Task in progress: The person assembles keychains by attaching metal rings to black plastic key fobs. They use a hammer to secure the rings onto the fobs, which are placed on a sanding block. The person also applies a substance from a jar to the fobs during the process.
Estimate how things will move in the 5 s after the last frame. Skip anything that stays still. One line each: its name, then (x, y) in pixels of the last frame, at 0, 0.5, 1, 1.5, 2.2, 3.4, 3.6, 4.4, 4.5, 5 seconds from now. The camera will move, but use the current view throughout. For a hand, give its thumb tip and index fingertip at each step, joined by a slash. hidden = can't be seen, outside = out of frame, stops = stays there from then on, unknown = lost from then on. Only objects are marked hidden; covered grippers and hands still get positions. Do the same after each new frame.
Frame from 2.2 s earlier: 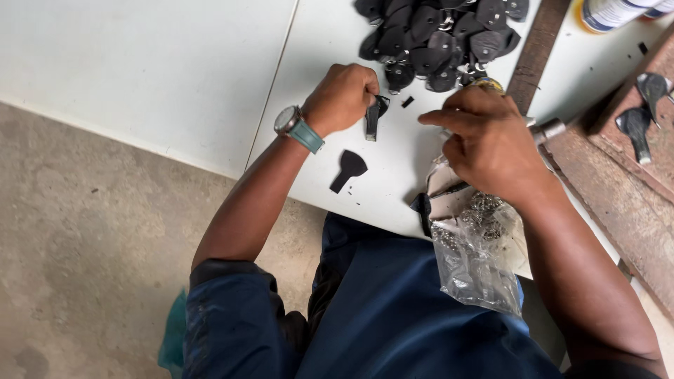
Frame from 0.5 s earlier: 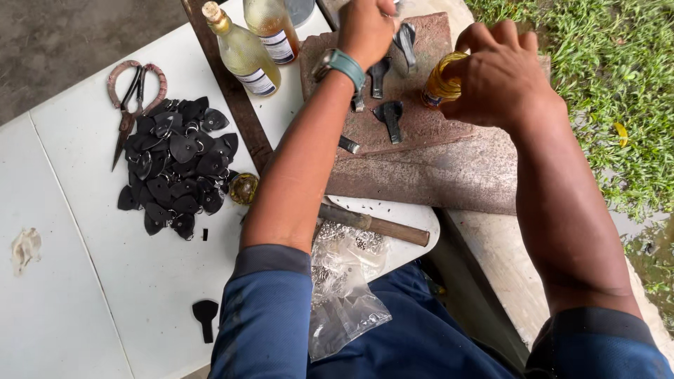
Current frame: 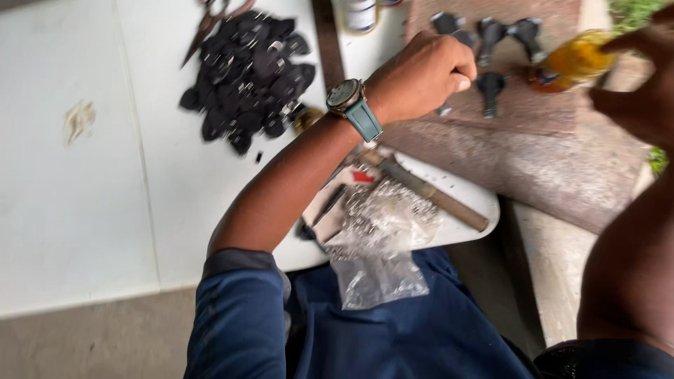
black key fob blank: (236, 231) (236, 231) (218, 204) (218, 197) (224, 194) (460, 71) stops
narrow black key fob blank: (305, 231) (305, 231) (305, 231) (305, 231) (305, 231) (305, 231) (305, 231) (257, 199) (247, 186) (251, 196)
white cardboard box: (337, 200) (337, 200) (337, 200) (337, 200) (337, 200) (337, 200) (337, 200) (337, 200) (337, 200) (319, 169)
left hand: (466, 76)/(463, 75) (234, 184)/(236, 177) (196, 199)/(191, 190) (185, 198)/(183, 196) (189, 196)/(188, 198) (321, 114)/(311, 122) (295, 204)/(281, 200) (230, 195)/(231, 190) (224, 182)/(221, 174) (266, 146)/(267, 139)

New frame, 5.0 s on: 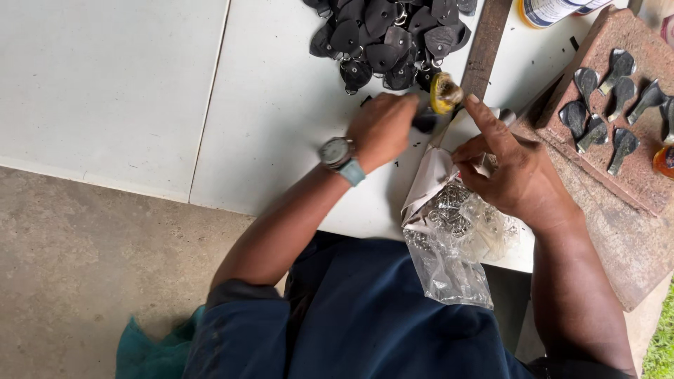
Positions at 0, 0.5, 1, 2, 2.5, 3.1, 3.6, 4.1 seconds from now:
black key fob blank: (424, 119) (323, 115) (321, 115) (319, 119) (372, 119) outside hidden hidden
white cardboard box: (442, 168) (478, 195) stops
left hand: (398, 119)/(404, 113) (315, 124)/(306, 109) (308, 98)/(303, 103) (302, 99)/(299, 99) (343, 101)/(338, 107) outside unknown
right hand: (461, 166)/(472, 100) (469, 129)/(477, 86) (395, 137)/(352, 115) (349, 160)/(329, 122) (420, 195)/(420, 171) outside outside (545, 209)/(561, 140)

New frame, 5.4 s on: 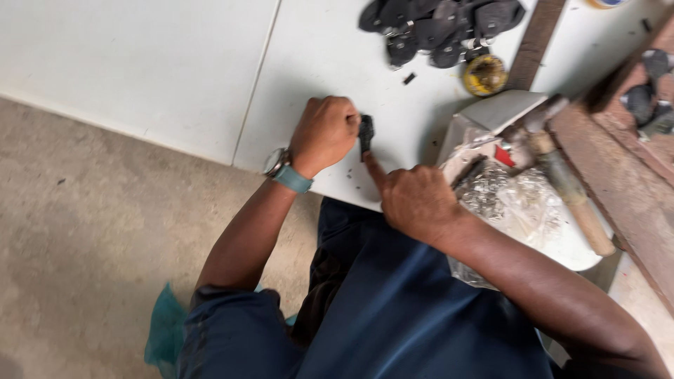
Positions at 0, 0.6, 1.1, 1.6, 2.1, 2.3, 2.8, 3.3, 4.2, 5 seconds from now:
narrow black key fob blank: (365, 136) (358, 105) outside outside outside stops
yellow jar lid: (484, 76) hidden hidden hidden (622, 67) (628, 73) (654, 62) outside outside outside
white cardboard box: (481, 142) (481, 142) (481, 142) (481, 142) (497, 137) (488, 137) (482, 137) (495, 141) (561, 153) (561, 153)
left hand: (356, 116)/(351, 124) (361, 87)/(363, 86) outside outside (522, 131)/(534, 79) (486, 135)/(505, 100) (473, 142)/(476, 103) (474, 155)/(470, 112) outside outside
right hand: (390, 194)/(367, 153) (474, 99)/(481, 63) (473, 99)/(492, 46) (502, 101)/(523, 49) (654, 81)/outside (651, 92)/outside (671, 72)/outside outside outside outside

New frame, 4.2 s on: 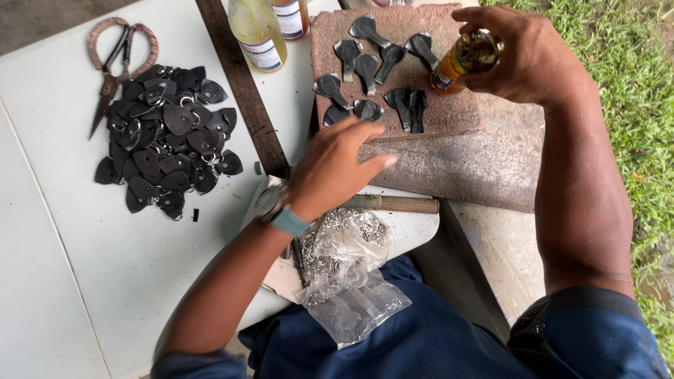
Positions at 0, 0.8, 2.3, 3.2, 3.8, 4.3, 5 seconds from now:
yellow jar lid: (479, 49) (290, 70) (63, 257) stops
jar of amber glue: (459, 66) (274, 95) (83, 253) stops
wooden-handled hammer: (369, 202) (369, 202) (340, 201) (362, 196) stops
clear plastic bag of metal rings: (348, 272) (348, 272) (348, 272) (343, 259) (331, 268) (326, 257) (317, 254)
left hand: (393, 162)/(381, 128) (306, 115)/(260, 67) (92, 279)/(28, 295) (292, 267)/(289, 268) (279, 265)/(277, 262) (279, 267)/(276, 264) (263, 248)/(253, 229)
right hand: (466, 79)/(462, 14) (310, 88)/(324, 69) (339, 210)/(346, 209) (346, 245)/(345, 208) (298, 276)/(290, 267) (295, 274)/(292, 267) (296, 265)/(273, 252)

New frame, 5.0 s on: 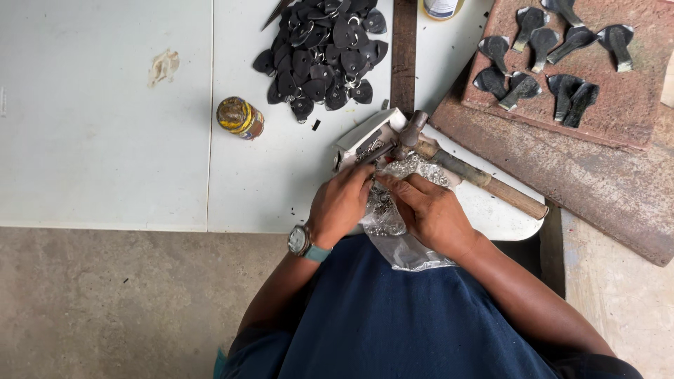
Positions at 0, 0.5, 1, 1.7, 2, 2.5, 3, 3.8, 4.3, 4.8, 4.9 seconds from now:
black key fob blank: (528, 25) (528, 25) (528, 25) (528, 25) (528, 25) hidden hidden (608, 67) (623, 72) (620, 72) (612, 77)
white cardboard box: (369, 145) (364, 161) (358, 161) (368, 180) stops
small metal ring: hidden (414, 183) hidden hidden hidden hidden hidden (669, 80) (663, 81) (657, 82) (645, 85)
left hand: (368, 178)/(367, 158) (344, 168)/(343, 149) (336, 156)/(327, 142) (422, 134)/(420, 124) (534, 57)/(537, 48) (546, 44)/(561, 24) (544, 45)/(547, 30) (593, 61)/(595, 44) (595, 68)/(596, 53) stops
right hand: (394, 200)/(381, 179) (413, 193)/(417, 186) (496, 176)/(491, 171) outside outside outside outside outside outside (669, 110)/(673, 67) (645, 107)/(663, 70)

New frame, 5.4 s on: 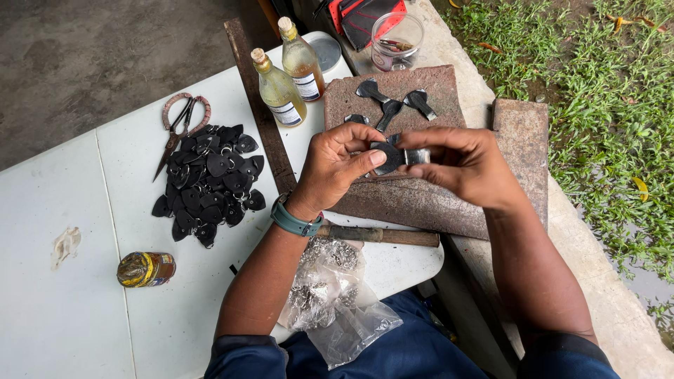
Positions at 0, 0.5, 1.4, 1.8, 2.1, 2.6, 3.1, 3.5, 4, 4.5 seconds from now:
black key fob blank: (389, 157) (389, 152) (385, 152) (396, 150) (384, 152) (380, 157) (380, 194) (388, 212) (385, 202) (458, 151)
small metal ring: (405, 157) (403, 150) hidden hidden (401, 149) (399, 154) (406, 191) (411, 222) hidden hidden
left hand: (379, 154)/(381, 142) (383, 150)/(389, 135) (374, 143)/(384, 147) (385, 150)/(387, 150) (366, 143)/(381, 144) (379, 160)/(388, 162) (375, 203)/(366, 202) (384, 217)/(370, 216) (383, 210)/(369, 213) (361, 172)/(361, 166)
right hand: (417, 168)/(407, 140) (408, 158)/(406, 136) (399, 156)/(406, 138) (394, 158)/(405, 140) (401, 160)/(404, 147) (401, 162)/(416, 136) (395, 206)/(405, 199) (393, 219)/(408, 219) (395, 214)/(394, 205) (467, 150)/(469, 144)

